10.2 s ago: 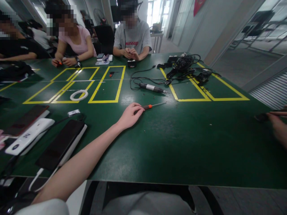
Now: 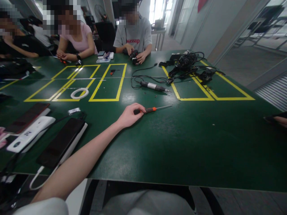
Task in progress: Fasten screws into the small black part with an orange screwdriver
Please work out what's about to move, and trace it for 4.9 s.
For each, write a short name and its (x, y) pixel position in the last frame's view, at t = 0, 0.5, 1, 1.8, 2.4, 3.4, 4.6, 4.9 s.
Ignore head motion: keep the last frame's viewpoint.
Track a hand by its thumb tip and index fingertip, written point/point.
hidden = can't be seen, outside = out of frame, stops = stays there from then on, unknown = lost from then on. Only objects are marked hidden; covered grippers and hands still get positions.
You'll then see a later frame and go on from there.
orange and black screwdriver: (154, 109) (154, 109) (154, 110) (155, 104) (176, 89) (158, 105) (163, 105) (161, 103)
small black part: (269, 119) (254, 122) (246, 124) (149, 120) (148, 122) stops
left hand: (142, 113)/(145, 114) (142, 113)/(145, 114) (142, 113)/(146, 114) (144, 105)/(145, 102) (148, 128)/(155, 117) (151, 132)/(147, 125) (149, 129)/(149, 122) (148, 129)/(149, 122)

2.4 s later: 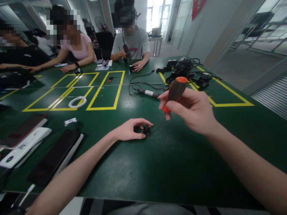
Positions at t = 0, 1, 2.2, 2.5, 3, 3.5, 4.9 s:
orange and black screwdriver: (171, 102) (154, 116) (159, 117) (157, 114) (158, 117) (155, 118) (161, 119)
left hand: (146, 137)/(153, 126) (149, 142)/(145, 134) (146, 139)/(147, 131) (146, 139)/(147, 131) (146, 139)/(148, 128) (146, 139)/(149, 128) (146, 139)/(147, 131)
right hand: (163, 103)/(160, 101) (144, 127)/(149, 123) (149, 131)/(145, 119) (146, 128)/(148, 127) (151, 128)/(150, 125) (151, 130)/(148, 122) (153, 129)/(153, 128)

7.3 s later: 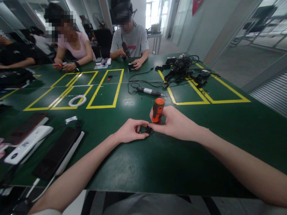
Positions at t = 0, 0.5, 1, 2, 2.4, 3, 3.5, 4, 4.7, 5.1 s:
orange and black screwdriver: (157, 113) (155, 116) (155, 124) (164, 113) (165, 112) (164, 117) (169, 116) (164, 124) (170, 114) (165, 114)
left hand: (148, 135)/(149, 129) (148, 136)/(150, 130) (148, 136)/(150, 130) (151, 138)/(151, 129) (148, 138)/(148, 129) (148, 138)/(151, 126) (147, 138)/(152, 123) (149, 139)/(152, 129) stops
right hand: (150, 125)/(153, 124) (151, 130)/(151, 124) (151, 130)/(151, 133) (157, 122)/(156, 125) (157, 121)/(156, 124) (157, 126)/(156, 122) (157, 125)/(156, 122) (159, 128)/(155, 119) (158, 124)/(157, 122) (158, 124)/(155, 124)

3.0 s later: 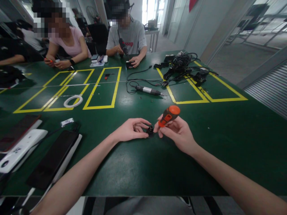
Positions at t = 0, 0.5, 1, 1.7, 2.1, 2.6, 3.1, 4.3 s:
orange and black screwdriver: (166, 118) (171, 117) (166, 125) (172, 115) (166, 114) (163, 116) (164, 111) (166, 115)

